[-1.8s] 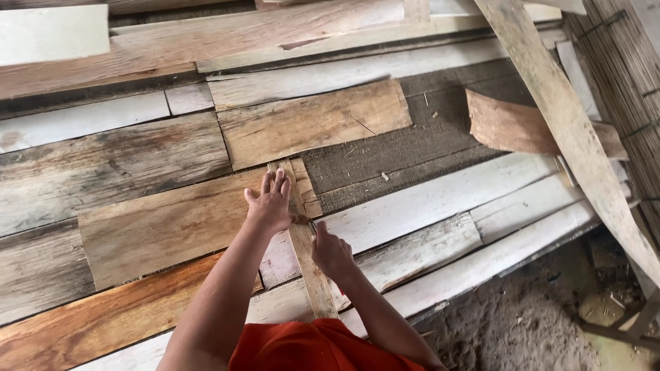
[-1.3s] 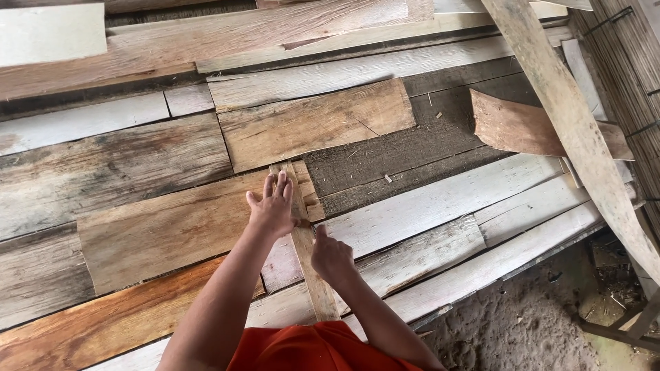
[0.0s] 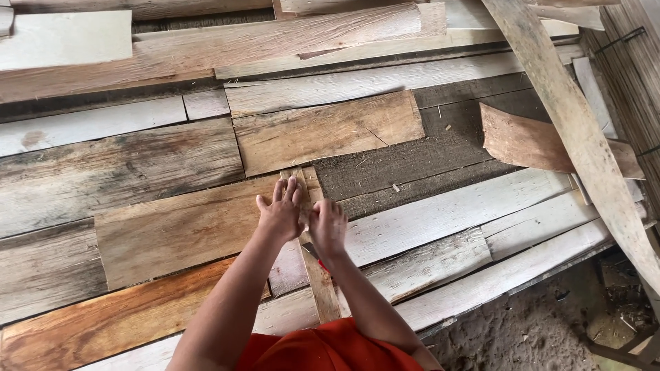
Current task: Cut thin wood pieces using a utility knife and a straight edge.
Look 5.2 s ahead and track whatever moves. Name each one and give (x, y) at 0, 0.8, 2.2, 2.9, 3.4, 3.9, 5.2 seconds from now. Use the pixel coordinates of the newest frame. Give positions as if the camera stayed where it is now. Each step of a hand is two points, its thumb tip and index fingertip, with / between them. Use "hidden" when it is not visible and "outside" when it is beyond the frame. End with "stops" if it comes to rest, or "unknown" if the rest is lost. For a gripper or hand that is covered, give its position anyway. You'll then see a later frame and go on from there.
wooden straight edge: (311, 253) (310, 244) (312, 250) (314, 260) (315, 262) (316, 257) (239, 284)
red utility knife: (321, 262) (321, 262) (321, 262) (321, 262) (330, 265) (341, 269) (309, 279)
small veneer offcut: (313, 189) (311, 177) (343, 214) hidden hidden hidden hidden
left hand: (301, 227)/(299, 191) (304, 228)/(299, 189) (305, 229)/(299, 189) (300, 226)/(301, 196) (306, 266)/(304, 266) (308, 257)/(306, 260) (228, 291)/(225, 294)
right hand: (313, 212)/(315, 214) (306, 190)/(315, 185) (341, 192)/(334, 196) (321, 301)/(335, 289) (334, 290)/(347, 278) (337, 281)/(346, 273) (317, 291)/(327, 279)

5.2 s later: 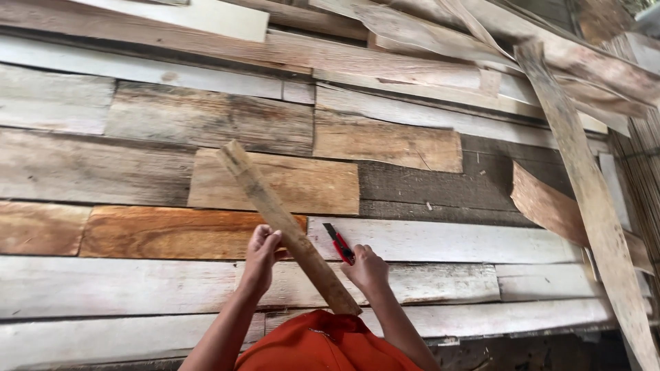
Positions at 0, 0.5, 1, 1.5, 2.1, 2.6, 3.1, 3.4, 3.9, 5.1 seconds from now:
wooden straight edge: (291, 231) (283, 225) (146, 221) (181, 216) (229, 193) (274, 186) (270, 188) (265, 191) (281, 209) (487, 275)
tan rectangular veneer piece: (276, 183) (276, 183) (281, 184) (289, 185) (295, 186) (288, 187) (282, 187) (278, 189) (267, 170) (267, 170)
small veneer offcut: hidden hidden hidden hidden hidden hidden hidden hidden (381, 251) (527, 298)
left hand: (280, 233)/(276, 235) (275, 219)/(272, 218) (123, 196)/(168, 201) (162, 187)/(188, 188) (241, 185)/(245, 188) (278, 193)/(275, 201) (279, 188)/(268, 188) (276, 189)/(264, 188) (297, 206)/(300, 213) (499, 272)/(487, 278)
right hand: (344, 266)/(354, 261) (338, 228)/(343, 225) (351, 196)/(361, 198) (356, 193)/(362, 196) (362, 190)/(372, 193) (302, 198)/(306, 179) (339, 197)/(360, 186) (345, 202)/(363, 192) (387, 228)/(380, 231) (543, 308)/(544, 292)

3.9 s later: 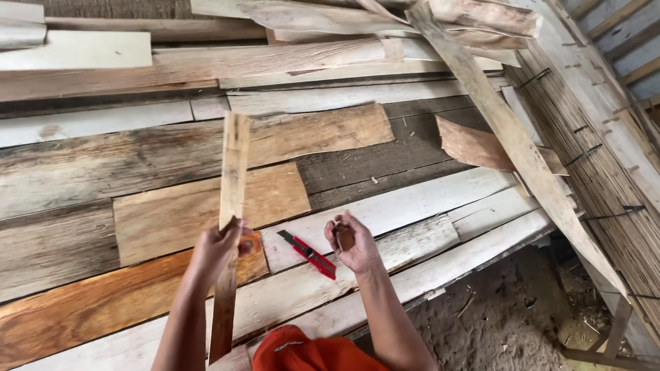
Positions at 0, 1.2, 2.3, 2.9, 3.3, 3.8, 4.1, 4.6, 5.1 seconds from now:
wooden straight edge: (229, 232) (445, 226) (574, 154) (555, 142) (584, 130) (588, 125) (607, 122) (602, 120) (596, 114)
small veneer offcut: (344, 237) (475, 233) hidden (531, 206) stops
long stained veneer strip: (510, 139) (510, 139) (510, 139) (507, 131) (535, 113) (535, 105) (554, 102) (550, 99) (525, 108)
reddish-brown veneer piece: (493, 150) (493, 150) (493, 150) (493, 150) (493, 150) (506, 137) (489, 122) (507, 120) (560, 112)
left hand: (244, 223)/(251, 229) (453, 219)/(446, 228) (572, 157)/(559, 153) (524, 151)/(507, 146) (447, 151)/(440, 138) (455, 138)/(448, 140) (439, 142)/(425, 146) (470, 140)/(464, 139) (540, 122)/(514, 117)
right hand: (343, 214)/(337, 219) (498, 237)/(495, 223) (570, 167)/(558, 168) (556, 153)/(553, 156) (579, 140)/(578, 145) (585, 139)/(584, 142) (597, 135)/(597, 139) (596, 134)/(593, 135) (591, 136)/(589, 140)

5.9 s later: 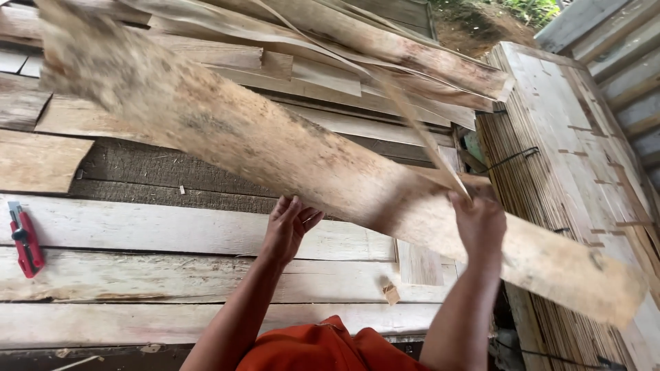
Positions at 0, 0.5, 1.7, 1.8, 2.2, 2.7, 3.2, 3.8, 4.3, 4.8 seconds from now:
wooden straight edge: (438, 160) (412, 223) (501, 259) (475, 247) (492, 250) (517, 248) (446, 177) (328, 113) (310, 200) (369, 162)
long stained veneer strip: (335, 177) (305, 174) (373, 169) (374, 163) (379, 163) (344, 178) (397, 136) (271, 108) (153, 154) (148, 165)
left hand: (297, 198)/(299, 191) (318, 208)/(317, 202) (300, 183)/(300, 175) (310, 183)/(309, 174) (350, 211)/(353, 230) (311, 193)/(297, 115) (325, 176)/(310, 176) (263, 152)/(249, 145) (221, 199)/(211, 191) (184, 194)/(165, 198)
right hand: (447, 190)/(461, 209) (388, 237)/(388, 234) (405, 242)/(413, 234) (405, 227)/(408, 228) (434, 224)/(450, 229) (447, 225)/(466, 230) (380, 212)/(389, 203) (367, 211)/(371, 200) (345, 217)/(339, 203) (360, 191)/(366, 192)

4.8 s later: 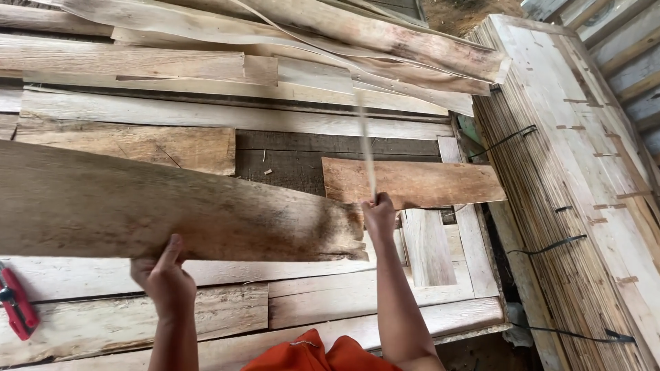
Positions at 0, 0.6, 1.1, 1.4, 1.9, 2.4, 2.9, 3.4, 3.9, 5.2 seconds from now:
wooden straight edge: (369, 170) (357, 157) (323, 168) (318, 151) (289, 176) (290, 196) (287, 206) (287, 206) (287, 206) (345, 196)
red utility knife: (14, 301) (14, 301) (14, 301) (14, 301) (14, 301) (14, 301) (14, 301) (15, 292) (98, 266) (371, 245)
long stained veneer strip: (134, 206) (118, 206) (114, 221) (114, 217) (128, 206) (108, 211) (36, 221) (36, 221) (36, 221) (187, 203)
left hand: (178, 236)/(158, 243) (190, 229)/(179, 227) (221, 243)/(213, 260) (229, 247)/(221, 243) (228, 214)/(228, 217) (223, 219)/(220, 225) (76, 305)/(61, 296) outside (41, 301)/(31, 286) (314, 179)/(307, 165)
right hand: (363, 201)/(369, 201) (361, 183)/(368, 184) (311, 186)/(335, 172) (330, 160)/(335, 146) (288, 192)/(305, 182) (279, 202)/(306, 189) (103, 287)/(102, 272) (9, 310)/(8, 280) (90, 289)/(96, 263) (354, 250)/(360, 244)

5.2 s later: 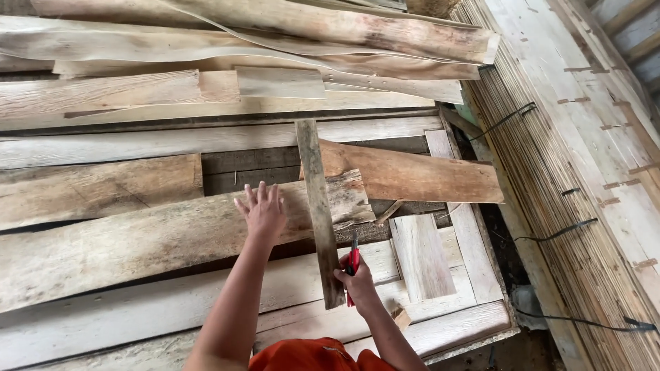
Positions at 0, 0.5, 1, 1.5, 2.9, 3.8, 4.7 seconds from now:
wooden straight edge: (320, 213) (325, 194) (321, 200) (316, 215) (312, 226) stops
red utility knife: (353, 264) (354, 252) (348, 252) (348, 260) (327, 270) (323, 277) (340, 233)
long stained veneer strip: (144, 245) (185, 233) stops
left hand: (282, 200)/(275, 184) (300, 168)/(293, 159) (306, 162)/(313, 147) (299, 166)/(290, 146) (310, 228)/(306, 202) (313, 230)/(308, 201) (312, 235)/(307, 205)
right hand: (335, 272)/(340, 264) (335, 259)/(341, 253) (329, 259)/(336, 255) (335, 270)/(337, 260) (316, 279)/(333, 268) (311, 282)/(332, 258) (327, 234)/(332, 233)

